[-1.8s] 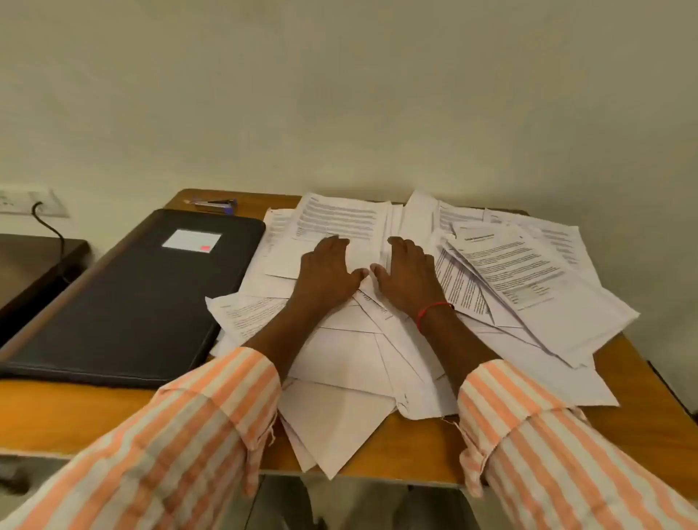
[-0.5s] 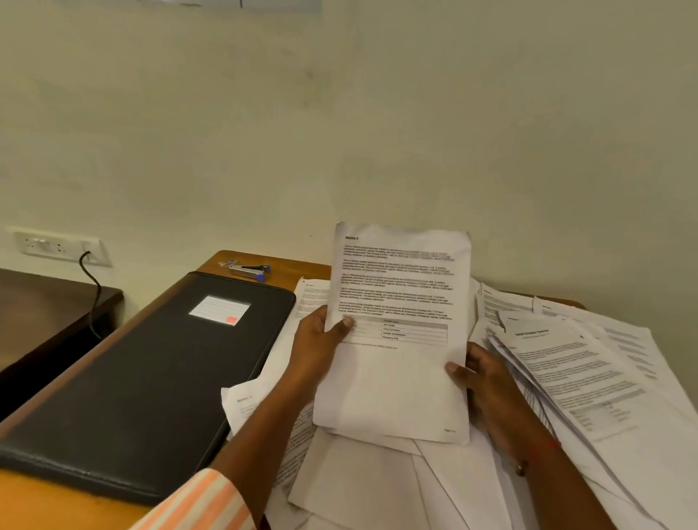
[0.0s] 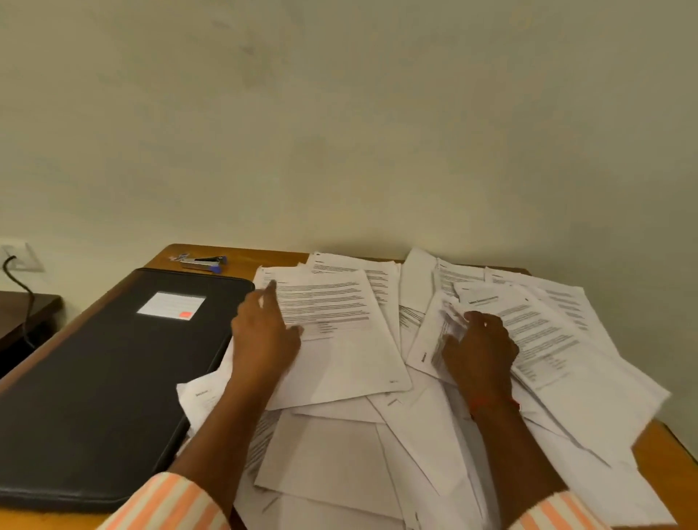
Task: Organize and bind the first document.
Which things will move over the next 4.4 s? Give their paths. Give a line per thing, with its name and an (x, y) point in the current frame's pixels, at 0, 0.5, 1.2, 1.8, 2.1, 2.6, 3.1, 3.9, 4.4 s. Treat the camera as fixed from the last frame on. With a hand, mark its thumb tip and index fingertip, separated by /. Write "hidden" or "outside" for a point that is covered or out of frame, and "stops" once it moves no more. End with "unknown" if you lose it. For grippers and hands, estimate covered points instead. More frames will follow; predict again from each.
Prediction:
printed transcript title page and its stack: (556, 361) (455, 336) (370, 332) (366, 325) (331, 354) (327, 371) (337, 362) (345, 357) (348, 365)
left hand: (300, 325)/(274, 284) (383, 357)/(375, 328) (322, 341)/(328, 311) (318, 305)/(319, 292) (290, 300)/(290, 294) (291, 310)/(290, 309) (301, 303)/(301, 298) (306, 299)/(283, 270) (309, 308)/(299, 296)
right hand: (451, 339)/(466, 322) (419, 338)/(415, 319) (404, 330)/(417, 323) (422, 321)/(422, 316) (412, 320)/(404, 321) (382, 343)/(391, 356) (438, 308)/(437, 303) (394, 330)/(395, 322) (439, 330)/(454, 324)

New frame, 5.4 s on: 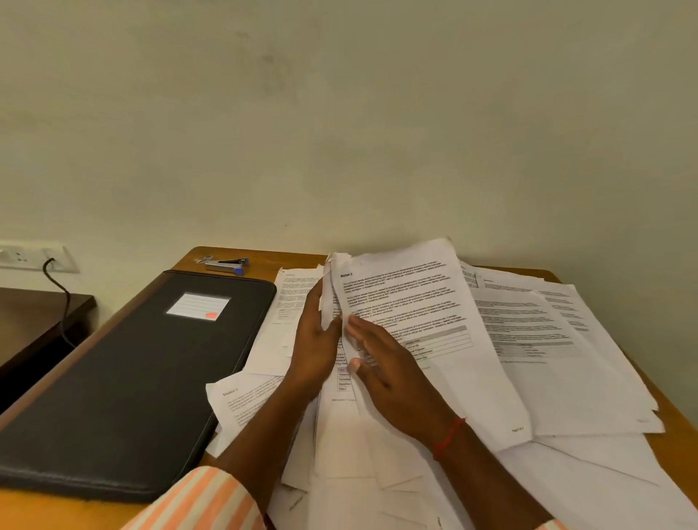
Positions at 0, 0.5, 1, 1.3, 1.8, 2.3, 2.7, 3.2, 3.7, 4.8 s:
printed transcript title page and its stack: (336, 377) (332, 369) (311, 366) (325, 355) (345, 399) (348, 387) (351, 386) (353, 380) (356, 361) (364, 356)
printed sheet with creased edge: (425, 350) (408, 358) (391, 410) (413, 396) (483, 368) (531, 364) stops
printed sheet with text and table: hidden hidden hidden hidden (376, 289) (376, 289) (376, 289) (404, 292) (444, 284) hidden
left hand: (345, 307)/(324, 277) (341, 306)/(331, 289) (331, 307)/(323, 299) (313, 304)/(306, 292) (316, 335)/(320, 320) (311, 332)/(314, 324) (310, 332)/(317, 329) (314, 325)/(315, 321) (307, 318)/(307, 307) (311, 303)/(302, 282)
right hand: (351, 355)/(349, 315) (418, 326)/(462, 294) (387, 350)/(418, 320) (448, 356)/(454, 324) (423, 330)/(435, 315) (425, 340)/(437, 336) (409, 342)/(417, 341) (410, 339)/(434, 325) (490, 305)/(480, 306) (438, 314)/(412, 321)

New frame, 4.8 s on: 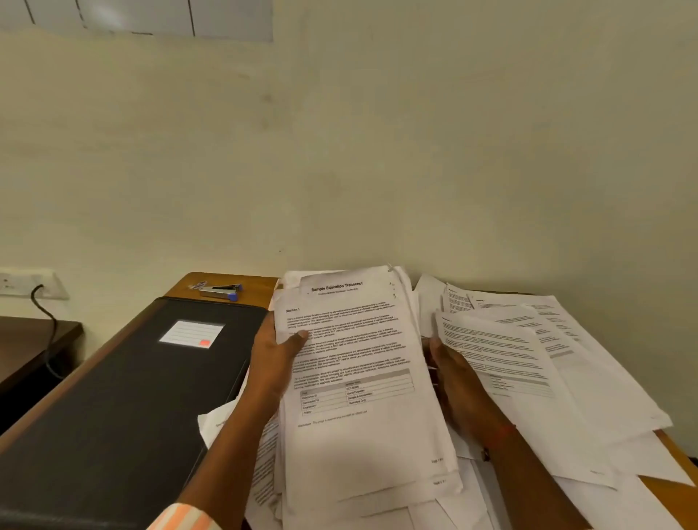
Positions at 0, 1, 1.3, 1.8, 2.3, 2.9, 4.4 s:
printed transcript title page and its stack: (358, 382) (349, 406) (349, 404) (339, 420) (341, 416) (341, 404) (339, 362)
printed sheet with text and table: hidden (376, 306) (344, 285) (357, 303) (370, 305) (436, 322) hidden
left hand: (305, 330)/(296, 309) (316, 354)/(310, 339) (317, 346)/(317, 326) (320, 365)/(317, 347) (323, 362)/(321, 339) (315, 357)/(314, 339) (289, 326)/(288, 316)
right hand: (428, 340)/(404, 347) (401, 364)/(421, 350) (426, 340)/(424, 336) (404, 377)/(398, 365) (405, 356)/(403, 358) (469, 373)/(464, 364) (409, 375)/(396, 371)

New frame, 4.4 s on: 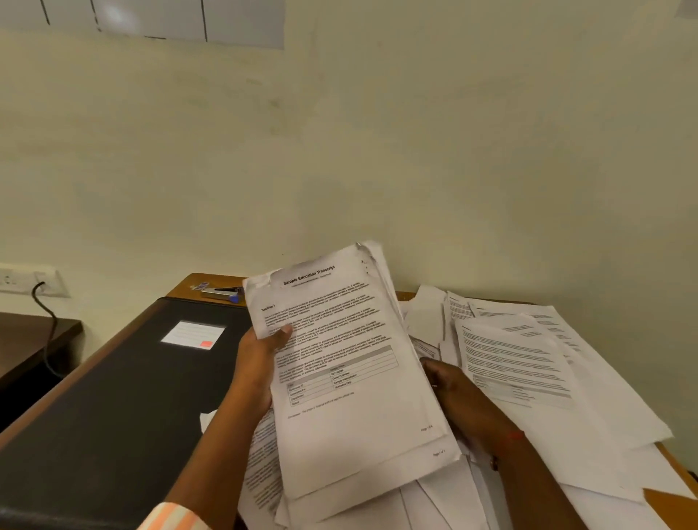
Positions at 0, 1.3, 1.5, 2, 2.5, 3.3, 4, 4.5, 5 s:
printed transcript title page and its stack: (340, 366) (347, 431) (346, 421) (345, 412) (342, 412) (345, 415) (339, 401) (339, 403) (338, 417)
printed sheet with creased edge: (529, 399) (529, 399) (541, 401) (527, 401) (472, 348) (410, 310) (400, 322) stops
printed section page with table: hidden hidden hidden hidden (571, 387) (571, 387) (571, 387) (544, 418) (502, 452)
left hand: (292, 329)/(291, 319) (325, 365)/(321, 360) (323, 360)/(319, 355) (315, 354)/(309, 348) (315, 354)/(309, 345) (317, 352)/(311, 345) (302, 347)/(294, 338) (302, 351)/(293, 342) (312, 361)/(305, 354)
right hand: (411, 382)/(397, 376) (429, 352)/(433, 368) (448, 381)/(481, 377) (460, 391)/(454, 393) (409, 375)/(403, 358) (405, 369)/(395, 339) (436, 362)/(441, 347) (420, 376)/(447, 378) (442, 368)/(472, 375)

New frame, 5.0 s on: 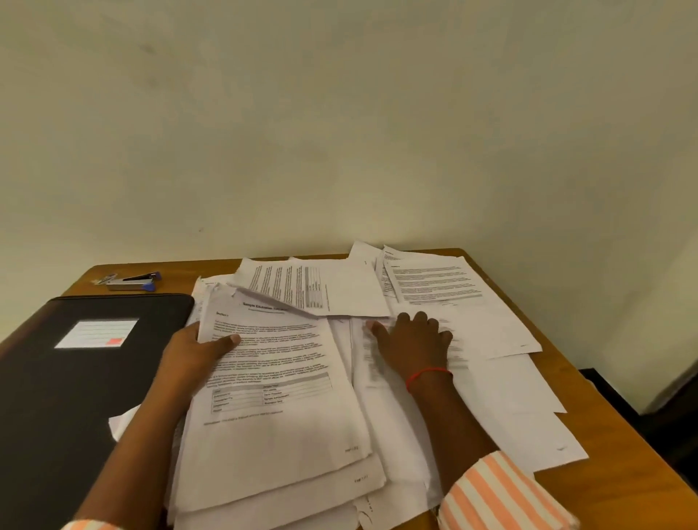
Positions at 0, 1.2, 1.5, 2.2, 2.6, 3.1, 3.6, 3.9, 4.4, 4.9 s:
printed section page with table: (420, 388) (417, 430) stops
left hand: (239, 338)/(231, 332) (245, 341)/(240, 332) (243, 337)/(240, 331) (247, 336)/(242, 332) stops
right hand: (373, 322)/(403, 323) (382, 306)/(404, 311) (395, 272)/(403, 271) (395, 274)/(389, 268) (395, 275)/(388, 270) (417, 268)/(435, 271) (409, 267)/(413, 263) (417, 277)/(431, 278) (418, 281)/(422, 278) (408, 286)/(418, 281)

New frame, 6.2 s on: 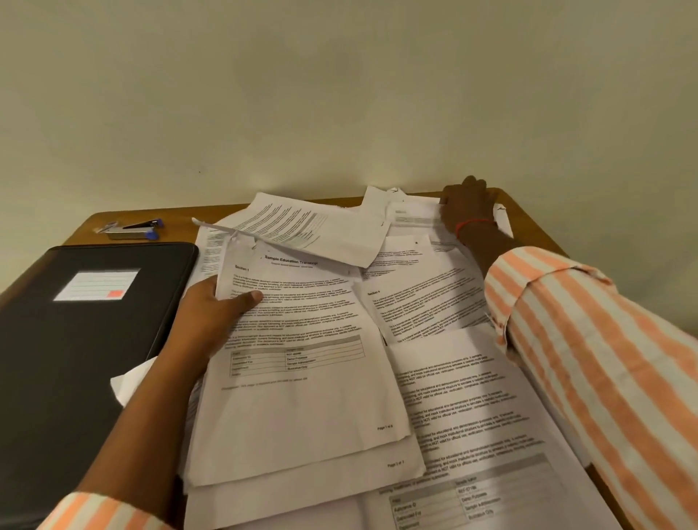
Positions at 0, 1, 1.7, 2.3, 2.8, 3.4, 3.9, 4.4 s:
printed transcript title page and its stack: (297, 350) (243, 338) (270, 342) (305, 367) (307, 289) (287, 280) (243, 266) (223, 264)
printed section page with table: (464, 459) (464, 459) (464, 459) (464, 459) (464, 459) (464, 459) (463, 459) (448, 417)
printed sheet with text and table: (425, 219) (359, 109) (403, 235) hidden hidden hidden hidden hidden
left hand: (259, 290)/(253, 284) (196, 257)/(185, 246) (214, 262)/(207, 243) (261, 286)/(252, 267) (219, 204)/(208, 198) (210, 272)/(194, 250) (182, 264)/(155, 247) (143, 264)/(120, 246)
right hand: (450, 206)/(448, 203) outside (383, 119)/(389, 134) (385, 196)/(375, 207) (365, 241)/(367, 207) (340, 298)/(347, 269) (391, 350)/(404, 342) (389, 318)/(401, 315)

